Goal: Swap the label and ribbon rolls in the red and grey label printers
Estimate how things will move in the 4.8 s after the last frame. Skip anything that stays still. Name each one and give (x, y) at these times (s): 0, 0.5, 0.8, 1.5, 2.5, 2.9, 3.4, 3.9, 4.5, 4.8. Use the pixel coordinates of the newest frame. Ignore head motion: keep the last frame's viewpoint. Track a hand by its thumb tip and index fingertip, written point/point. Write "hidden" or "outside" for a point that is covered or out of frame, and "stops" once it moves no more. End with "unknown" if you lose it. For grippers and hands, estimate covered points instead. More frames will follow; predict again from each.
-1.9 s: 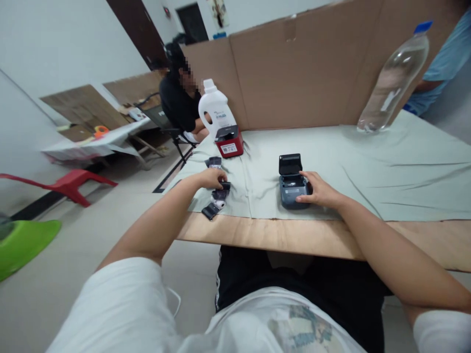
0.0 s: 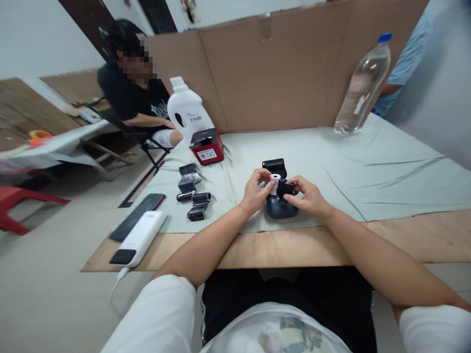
grey label printer: (280, 199) (280, 199) (280, 199) (280, 199) (282, 199) (284, 201) (282, 200) (279, 199) (332, 148) (353, 144)
left hand: (275, 180)/(270, 176) (280, 182)/(279, 181) (278, 184)/(282, 184) (274, 183)/(278, 188) (278, 191)/(275, 176) (283, 195)/(279, 182) (280, 192)/(278, 182) (278, 191)/(274, 180) (280, 191)/(275, 194) (280, 193)/(275, 196)
right hand: (285, 195)/(286, 186) (284, 197)/(281, 194) (287, 192)/(286, 196) (288, 192)/(284, 193) (289, 185)/(289, 180) (287, 197)/(285, 181) (286, 193)/(285, 180) (284, 192)/(284, 179) (336, 140)/(332, 144) (360, 135)/(359, 140)

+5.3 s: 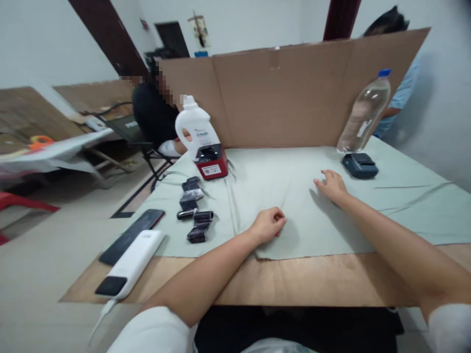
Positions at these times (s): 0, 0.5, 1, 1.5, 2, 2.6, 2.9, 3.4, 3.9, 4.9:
red label printer: (211, 163) (211, 163) (216, 162) (268, 170) (281, 199) (286, 201) (285, 202) stops
left hand: (285, 220)/(284, 221) (264, 186)/(261, 184) (228, 159)/(200, 145) (276, 164)/(256, 135) (287, 200)/(265, 174) (266, 195)/(268, 183) (266, 202)/(266, 188) (265, 203)/(261, 185) (266, 202)/(264, 186) (268, 187)/(277, 177)
right hand: (315, 180)/(320, 172) (307, 189)/(308, 184) (305, 190)/(308, 185) (304, 191)/(307, 185) (302, 198)/(304, 189) (287, 219)/(297, 186) (285, 223)/(301, 181) (286, 221)/(278, 212) (286, 227)/(288, 202) (287, 226)/(297, 187)

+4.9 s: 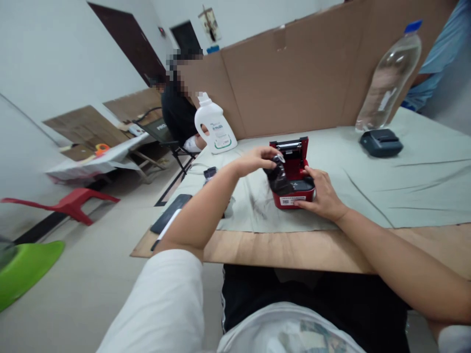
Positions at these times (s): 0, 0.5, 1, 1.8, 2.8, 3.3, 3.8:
black ribbon roll with long crinkled tail: (276, 171) (224, 189) (225, 194) stops
slim black ribbon roll with flat tail: hidden hidden (209, 187) (243, 159) (295, 170) (291, 180) (290, 176)
left hand: (275, 167)/(284, 158) (225, 190)/(228, 183) (216, 196)/(208, 188) (248, 169)/(245, 164) (292, 178)/(293, 173) (294, 197)/(294, 182) (270, 155)/(276, 148)
right hand: (294, 202)/(303, 166) (294, 200)/(303, 167) (295, 200)/(304, 166) (294, 200)/(304, 166) (298, 199)/(308, 163) (296, 201)/(294, 181) (298, 199)/(296, 185)

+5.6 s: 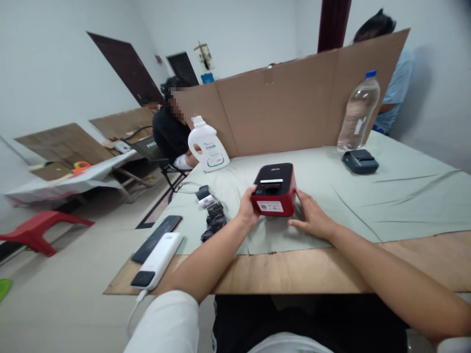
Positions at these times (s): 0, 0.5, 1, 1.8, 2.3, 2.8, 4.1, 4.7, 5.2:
grey label printer: (360, 162) (360, 162) (360, 162) (356, 158) (319, 164) (274, 201) (289, 211) (290, 215) (290, 216)
red label printer: (274, 190) (246, 177) (226, 167) stops
right hand: (288, 222)/(293, 188) (286, 227)/(287, 202) (286, 226)/(287, 204) (344, 166)/(364, 151) (321, 167)/(327, 161) (284, 206)/(290, 188) (301, 192)/(301, 196) (297, 195)/(302, 205) (299, 197)/(300, 205)

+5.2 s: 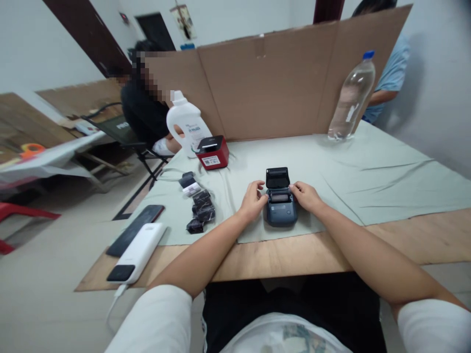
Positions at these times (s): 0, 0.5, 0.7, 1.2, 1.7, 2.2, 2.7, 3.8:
white label roll with dark tail: (280, 197) (274, 182) (234, 176) (178, 212) (182, 210) stops
black ribbon roll with long crinkled tail: (202, 205) (202, 205) (202, 205) (202, 205) (212, 200) (282, 208) (279, 204) (281, 212)
left hand: (266, 196)/(268, 185) (268, 185)/(269, 182) (231, 180)/(231, 179) (181, 216)/(182, 210) (210, 198)/(216, 187) (280, 201)/(286, 193) (276, 188)/(277, 187) (273, 185)/(271, 181)

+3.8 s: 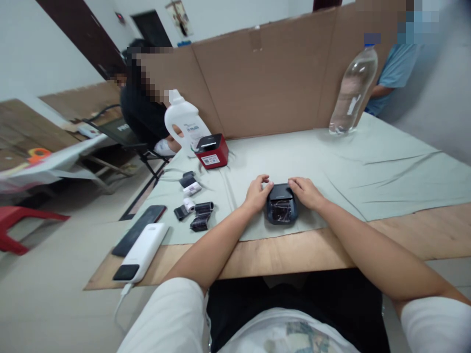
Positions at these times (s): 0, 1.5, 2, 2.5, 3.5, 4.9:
grey label printer: (281, 203) (282, 192) (277, 186) (342, 144) (352, 144) (352, 144)
red label printer: (211, 152) (211, 152) (211, 152) (211, 152) (211, 152) (268, 171)
black ribbon roll with long crinkled tail: (281, 209) (284, 202) (285, 194) hidden hidden hidden
left hand: (272, 182)/(271, 178) (279, 185)/(273, 177) (271, 177)/(264, 180) (273, 183)/(272, 187) (252, 155)/(250, 155) (255, 165)/(252, 161)
right hand: (288, 181)/(285, 183) (288, 181)/(288, 173) (272, 206)/(285, 176) (332, 149)/(352, 140) (333, 167)/(345, 163) (307, 173)/(315, 168)

